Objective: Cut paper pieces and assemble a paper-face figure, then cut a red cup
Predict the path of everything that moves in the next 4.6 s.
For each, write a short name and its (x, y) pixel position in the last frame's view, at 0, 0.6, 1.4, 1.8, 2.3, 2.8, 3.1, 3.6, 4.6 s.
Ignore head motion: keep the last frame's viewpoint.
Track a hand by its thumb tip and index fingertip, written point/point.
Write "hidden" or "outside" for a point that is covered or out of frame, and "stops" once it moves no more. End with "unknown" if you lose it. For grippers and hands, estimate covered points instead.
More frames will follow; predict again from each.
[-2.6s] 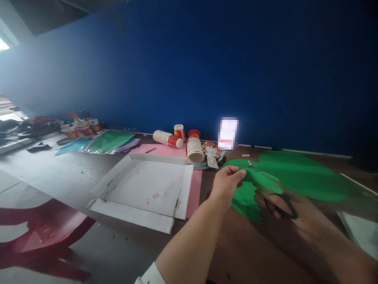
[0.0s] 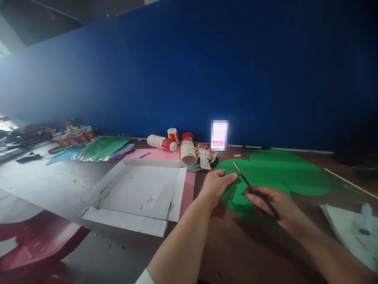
black-handled scissors: (253, 191) (252, 191) (256, 184) (255, 184) (254, 184) (253, 185) (253, 184) (263, 181) (261, 184)
small green paper piece: (231, 189) (231, 190) (232, 185) (232, 185) (233, 185) (232, 186) (232, 186) (242, 188) (240, 182)
left hand: (241, 173)/(235, 178) (240, 172)/(235, 177) (236, 174)/(234, 172) (237, 174)/(235, 174) (238, 176)/(233, 173) (239, 176)/(235, 175) (238, 175)/(236, 176) (238, 190)/(242, 177) (239, 178)/(230, 182)
right hand: (244, 195)/(243, 198) (243, 196)/(243, 199) (250, 185)/(247, 187) (249, 186)/(245, 185) (247, 187)/(245, 188) (246, 187)/(246, 191) (246, 188)/(244, 189) (251, 184)/(249, 176) (247, 187)/(248, 178)

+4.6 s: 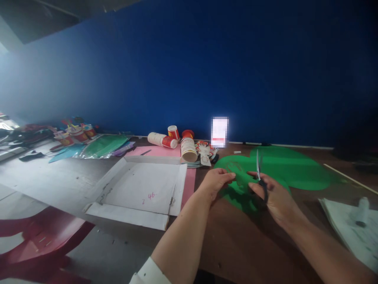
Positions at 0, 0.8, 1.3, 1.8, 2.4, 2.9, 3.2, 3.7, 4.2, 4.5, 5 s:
small green paper piece: (240, 177) (233, 171) (241, 173) (240, 171) (228, 164) (225, 163) stops
left hand: (238, 173)/(230, 178) (232, 170)/(229, 169) (237, 180)/(235, 173) (239, 180)/(234, 181) (225, 170)/(224, 169) (223, 167)/(222, 166) (223, 167)/(222, 166) (224, 167)/(222, 166) (224, 167)/(223, 166) (225, 167)/(224, 166) (227, 166)/(225, 167)

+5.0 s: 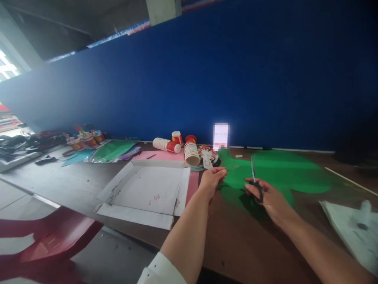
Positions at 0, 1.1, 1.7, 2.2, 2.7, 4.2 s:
black-handled scissors: (255, 181) (254, 182) (255, 177) (256, 175) (256, 177) (243, 185)
small green paper piece: (228, 164) (228, 164) (228, 167) (233, 172) (233, 173) (224, 168)
left hand: (229, 170)/(226, 170) (229, 170)/(226, 172) (236, 173)/(226, 176) (248, 181)/(240, 183) (246, 178)/(240, 178) (237, 168)/(234, 174)
right hand: (245, 183)/(245, 180) (244, 184)/(245, 181) (243, 179)/(246, 174) (244, 178)/(247, 173) (244, 179)/(247, 175) (237, 189)/(235, 186)

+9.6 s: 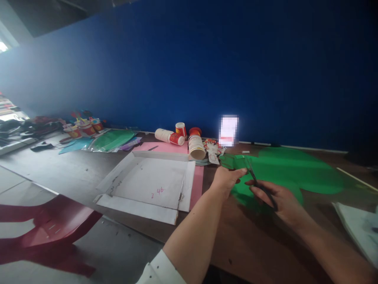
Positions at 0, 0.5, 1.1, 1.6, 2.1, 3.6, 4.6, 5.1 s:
small green paper piece: (234, 163) (234, 164) (234, 165) (239, 167) stops
left hand: (249, 169)/(244, 170) (250, 169)/(242, 173) (253, 168)/(245, 173) (245, 165)/(238, 168) (249, 167)/(245, 172) (248, 165)/(244, 170) (245, 164)/(241, 167) (244, 163)/(239, 167)

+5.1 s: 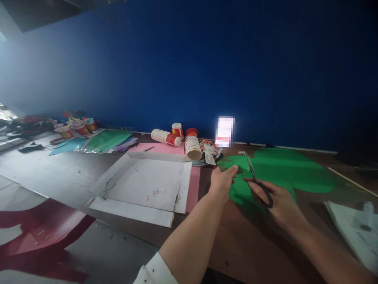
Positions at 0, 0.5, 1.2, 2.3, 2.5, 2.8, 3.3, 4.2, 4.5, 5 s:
small green paper piece: (235, 169) (229, 165) (229, 164) (230, 164) (230, 164) (230, 164) (230, 164) (235, 167) (238, 166) (234, 169)
left hand: (240, 164)/(235, 168) (242, 164)/(234, 169) (245, 167)/(238, 170) (247, 169)/(238, 171) (247, 169)/(238, 172) (246, 169)/(237, 172) (245, 169)/(237, 172) (239, 164)/(232, 168) (243, 168)/(237, 168) (229, 159)/(227, 160)

